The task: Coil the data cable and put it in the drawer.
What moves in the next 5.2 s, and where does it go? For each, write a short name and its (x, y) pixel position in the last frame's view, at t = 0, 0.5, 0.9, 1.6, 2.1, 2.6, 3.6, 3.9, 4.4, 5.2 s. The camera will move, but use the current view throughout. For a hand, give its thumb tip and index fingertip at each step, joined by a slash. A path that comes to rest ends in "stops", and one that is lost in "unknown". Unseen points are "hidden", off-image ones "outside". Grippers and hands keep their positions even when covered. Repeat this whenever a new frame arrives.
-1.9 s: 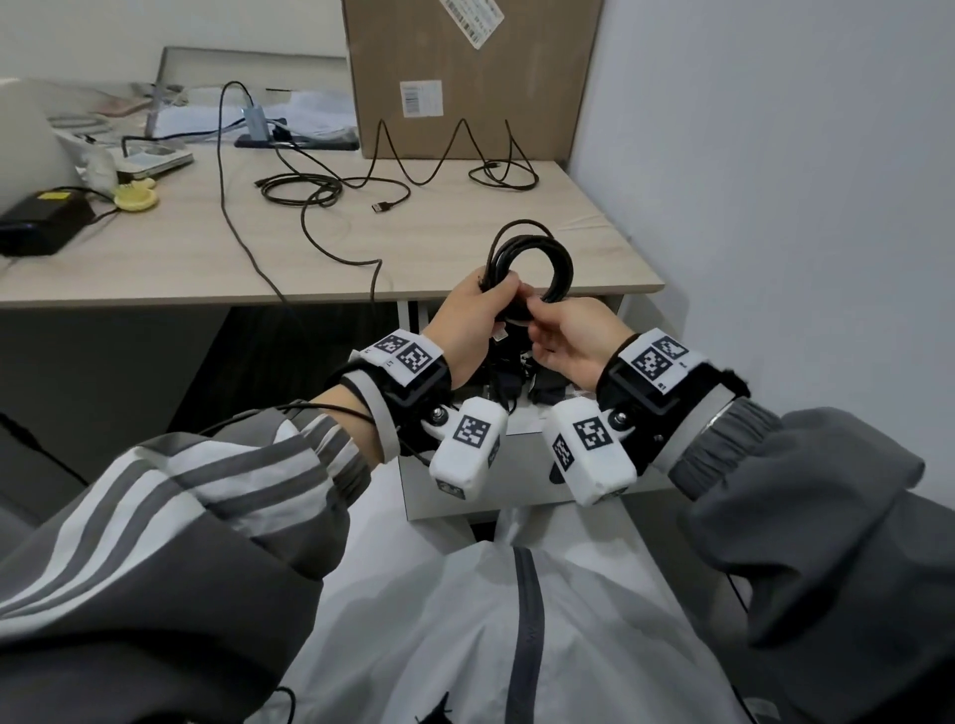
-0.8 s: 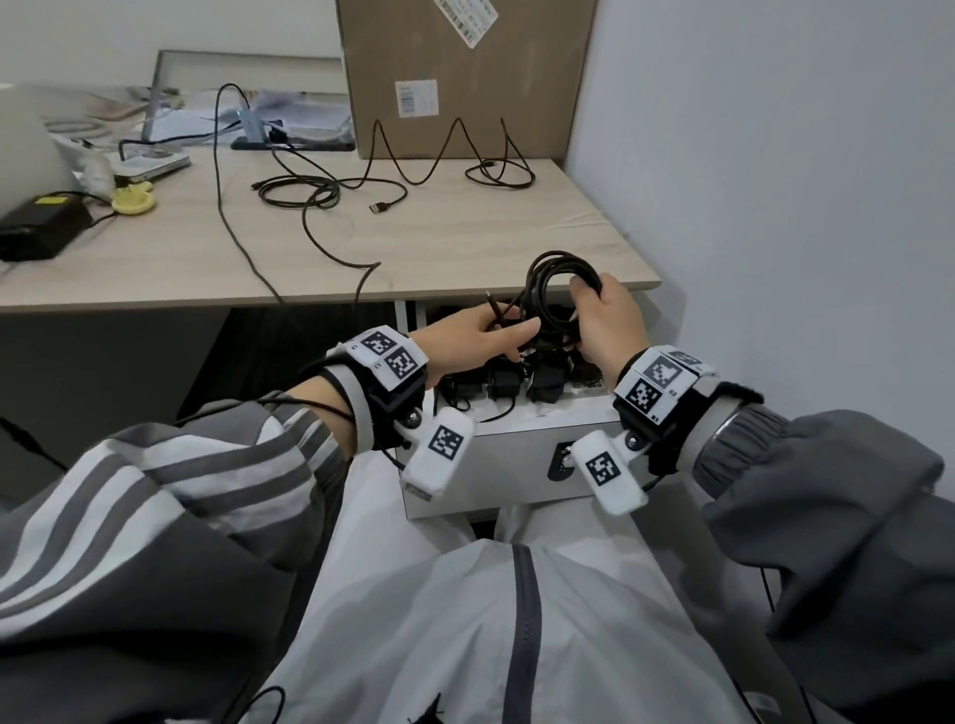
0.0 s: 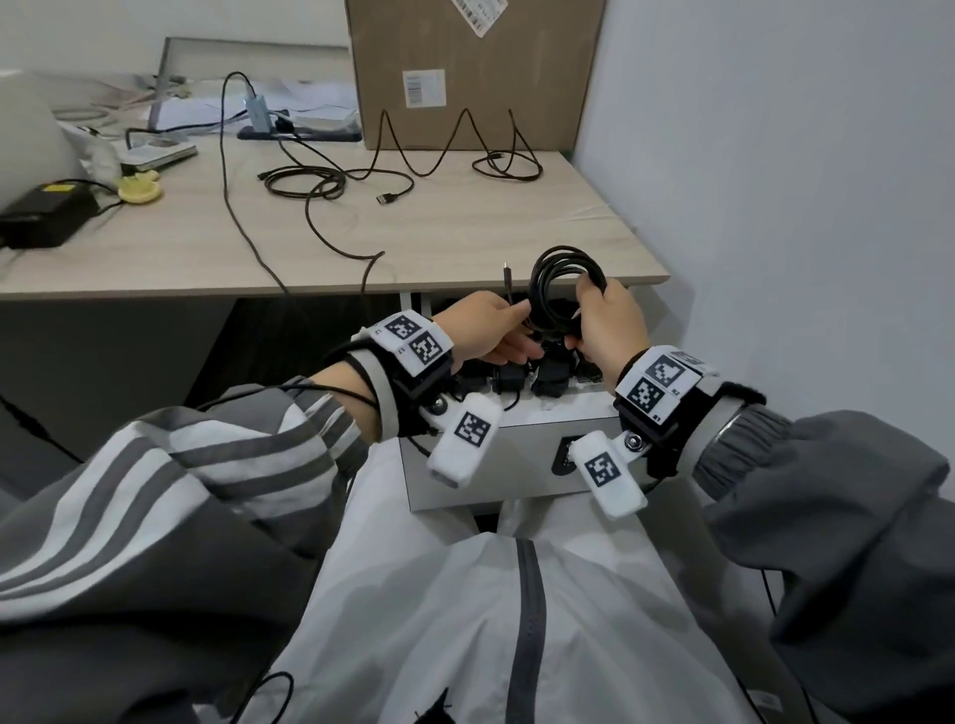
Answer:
black data cable: (566, 288) (539, 298) (526, 303) (533, 304) (584, 273) (617, 271) (579, 293) (552, 292) (551, 280) (631, 258)
left hand: (531, 299)/(537, 336) (549, 301)/(535, 313) (522, 292)/(527, 303) (546, 292)/(548, 307) (519, 334)/(503, 343) (536, 313)/(517, 293) (596, 297)/(565, 304) (540, 280)/(543, 294) (519, 304)/(510, 323) (387, 292)/(386, 323)
right hand: (581, 271)/(569, 293) (556, 295)/(554, 332) (523, 310)/(538, 342) (534, 267)/(559, 298) (609, 225)/(606, 280) (660, 217)/(638, 276) (626, 255)/(603, 312) (582, 266)/(569, 318) (565, 273)/(559, 309) (645, 270)/(636, 286)

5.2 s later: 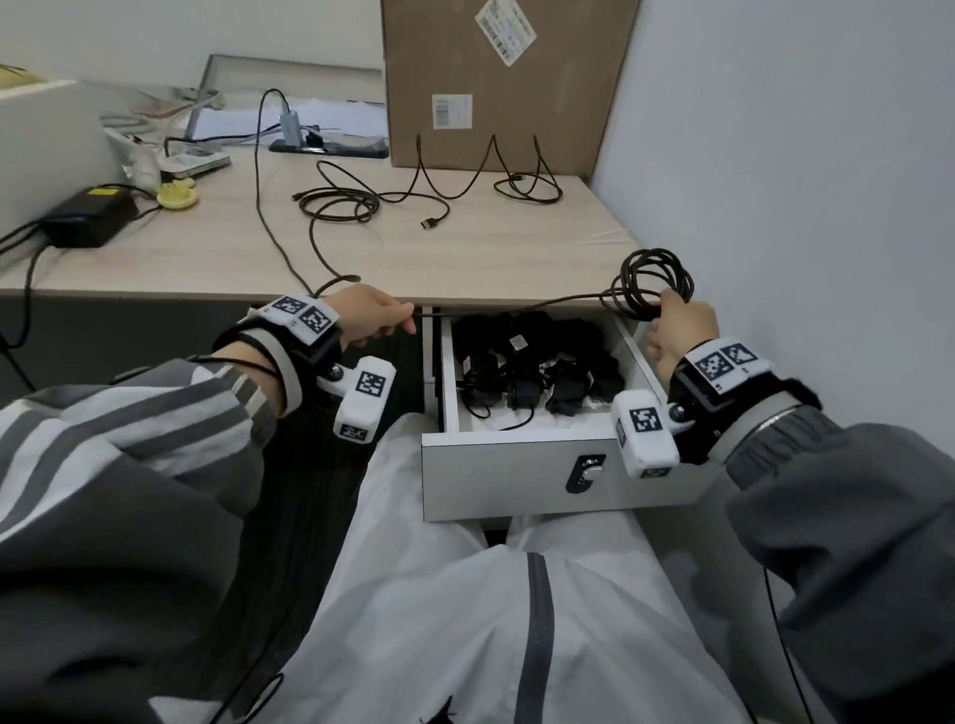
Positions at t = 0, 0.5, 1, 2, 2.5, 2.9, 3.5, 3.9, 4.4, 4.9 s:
black data cable: (652, 284) (551, 299) (571, 281) (556, 252) (566, 235) (559, 238) (552, 242) (570, 298) (569, 364) (610, 310)
left hand: (413, 305)/(411, 334) (513, 261)/(521, 288) (540, 231)/(553, 285) (541, 250)/(546, 251) (560, 245)/(560, 251) (560, 257)/(561, 258) (536, 236)/(542, 251) (559, 284)/(564, 304) (576, 338)/(560, 351) (549, 308)/(529, 344)
right hand: (664, 296)/(655, 311) (568, 292)/(568, 319) (585, 267)/(590, 294) (563, 250)/(551, 267) (582, 238)/(570, 249) (574, 242)/(555, 251) (555, 248)/(544, 264) (582, 283)/(576, 300) (569, 346)/(569, 348) (624, 297)/(626, 315)

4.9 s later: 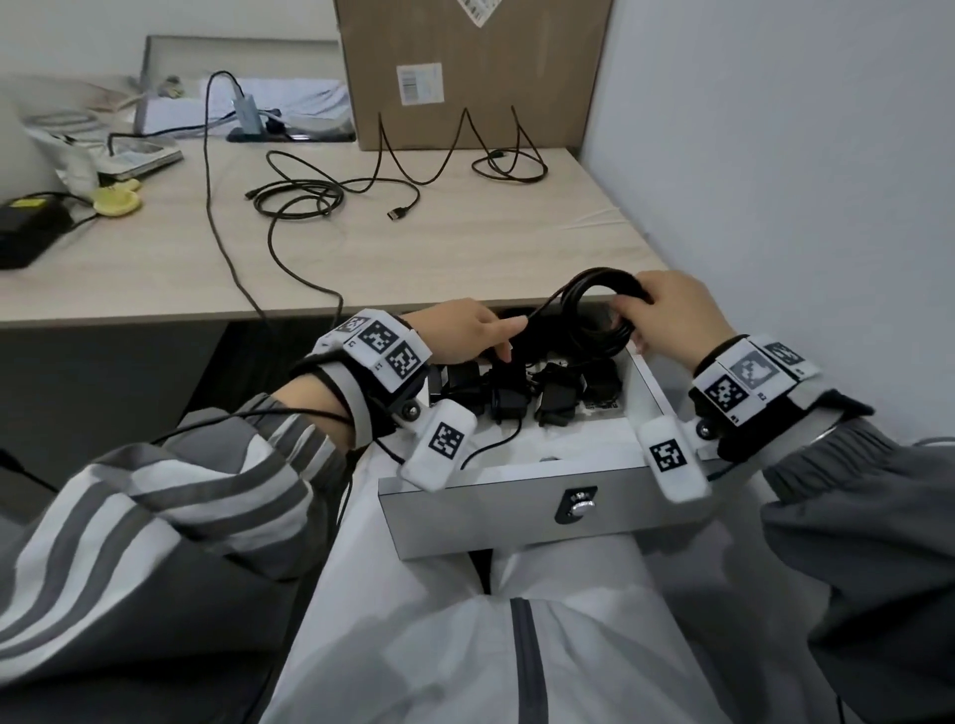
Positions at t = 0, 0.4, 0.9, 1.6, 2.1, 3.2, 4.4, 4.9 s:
black data cable: (597, 312) (589, 301) (596, 262) (539, 270) (526, 347) (456, 346) (460, 273) (488, 326)
left hand: (525, 315)/(505, 355) (498, 256)/(517, 270) (522, 333)/(535, 321) (521, 282)/(530, 295) (515, 326)/(515, 335) (436, 331)/(447, 313) (446, 263)/(456, 275) (479, 318)/(475, 330)
right hand: (613, 295)/(616, 316) (603, 296)/(601, 311) (606, 266)/(601, 277) (539, 290)/(534, 311) (508, 301)/(531, 326) (436, 297)/(453, 310) (469, 246)/(461, 222) (485, 343)/(467, 272)

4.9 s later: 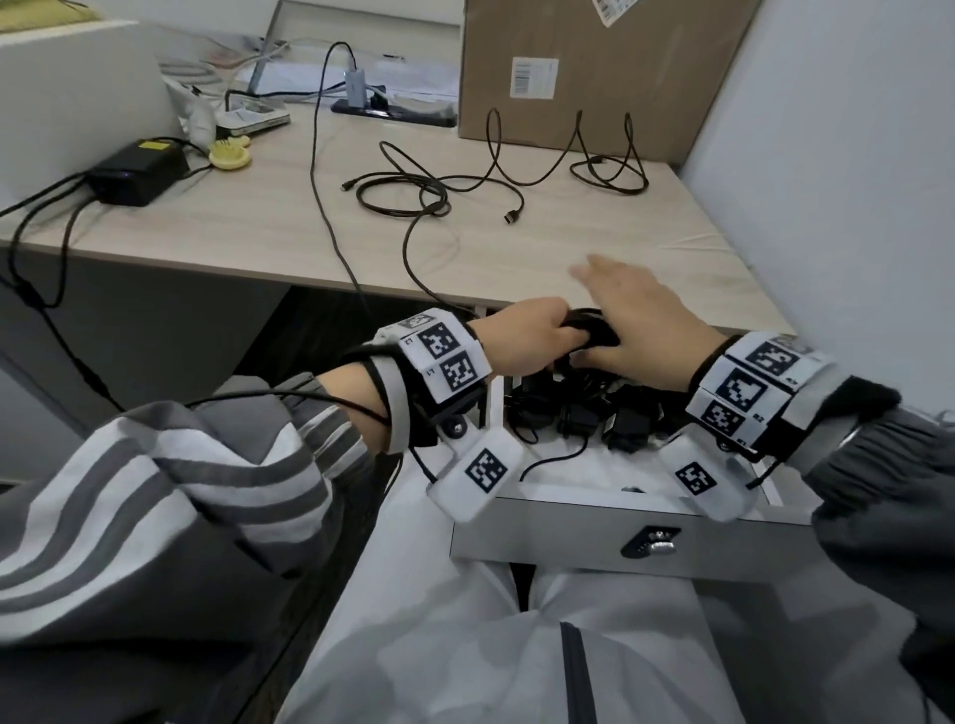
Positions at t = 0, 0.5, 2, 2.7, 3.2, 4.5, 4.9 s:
black data cable: (585, 337) (676, 283) (727, 331) (655, 309) (608, 331) (621, 346) (704, 287)
left hand: (581, 329)/(570, 339) (550, 343)/(519, 347) (659, 284)/(607, 319) (654, 299)/(657, 331) (627, 254)/(615, 325) (591, 301)/(580, 356) (531, 329)/(513, 368)
right hand: (578, 354)/(571, 278) (688, 266)/(683, 274) (743, 297)/(725, 299) (662, 313)/(665, 317) (595, 339)/(585, 326) (644, 317)/(653, 332) (737, 273)/(733, 301)

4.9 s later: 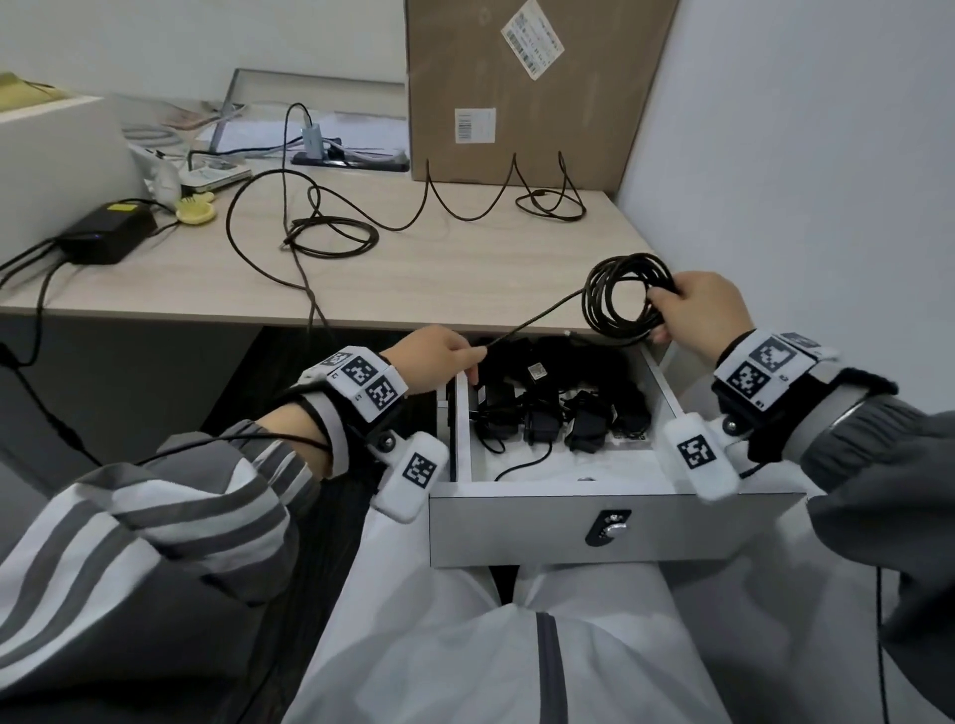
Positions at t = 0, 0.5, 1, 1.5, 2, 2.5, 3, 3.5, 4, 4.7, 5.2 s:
black data cable: (627, 297) (579, 267) (547, 284) (545, 319) (548, 354) (574, 341) (600, 291) (565, 297) (553, 331) (570, 388) (600, 302)
left hand: (486, 346)/(472, 382) (562, 328)/(557, 344) (540, 284)/(535, 303) (526, 313)/(524, 324) (540, 341)/(540, 343) (535, 348)/(521, 324) (528, 350)/(527, 344) (557, 290)/(532, 306) (528, 311)/(535, 309) (563, 371)/(563, 326) (546, 337)/(518, 327)
right hand: (654, 284)/(653, 307) (603, 270)/(587, 283) (570, 296)/(554, 310) (551, 328)/(574, 265) (549, 365)/(544, 327) (582, 319)/(581, 320) (616, 283)/(615, 283) (578, 290)/(577, 289) (548, 334)/(562, 303) (553, 375)/(536, 380) (617, 279)/(611, 284)

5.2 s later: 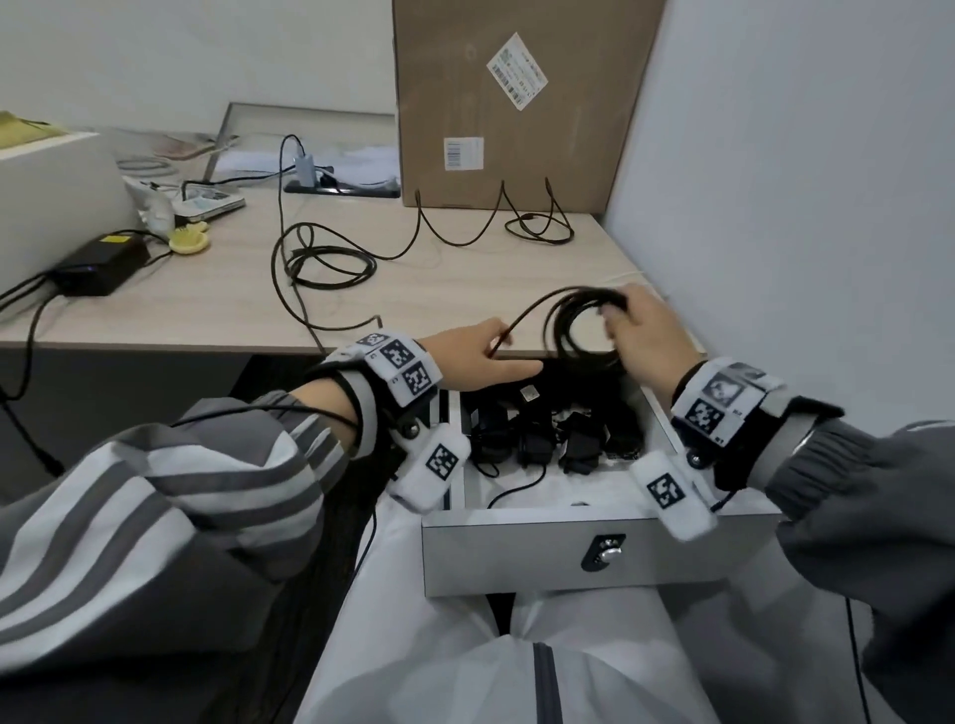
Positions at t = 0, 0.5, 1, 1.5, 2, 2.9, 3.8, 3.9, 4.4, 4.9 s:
black data cable: (588, 327) (580, 306) (530, 308) (538, 336) (528, 330) (552, 310) (548, 344) (545, 342) (540, 336) (524, 334)
left hand: (536, 363)/(508, 353) (504, 285)/(511, 305) (524, 300)/(518, 316) (513, 331)/(511, 338) (538, 323)/(503, 324) (565, 322)/(545, 337) (549, 301)/(543, 355) (540, 301)/(529, 355) (514, 295)/(514, 343) (487, 297)/(496, 341)
right hand: (604, 305)/(599, 310) (601, 299)/(592, 302) (548, 303)/(539, 313) (529, 344)/(563, 276) (552, 325)/(535, 322) (576, 324)/(564, 309) (544, 360)/(545, 350) (542, 362)/(542, 347) (543, 324)/(545, 334) (561, 320)/(534, 334)

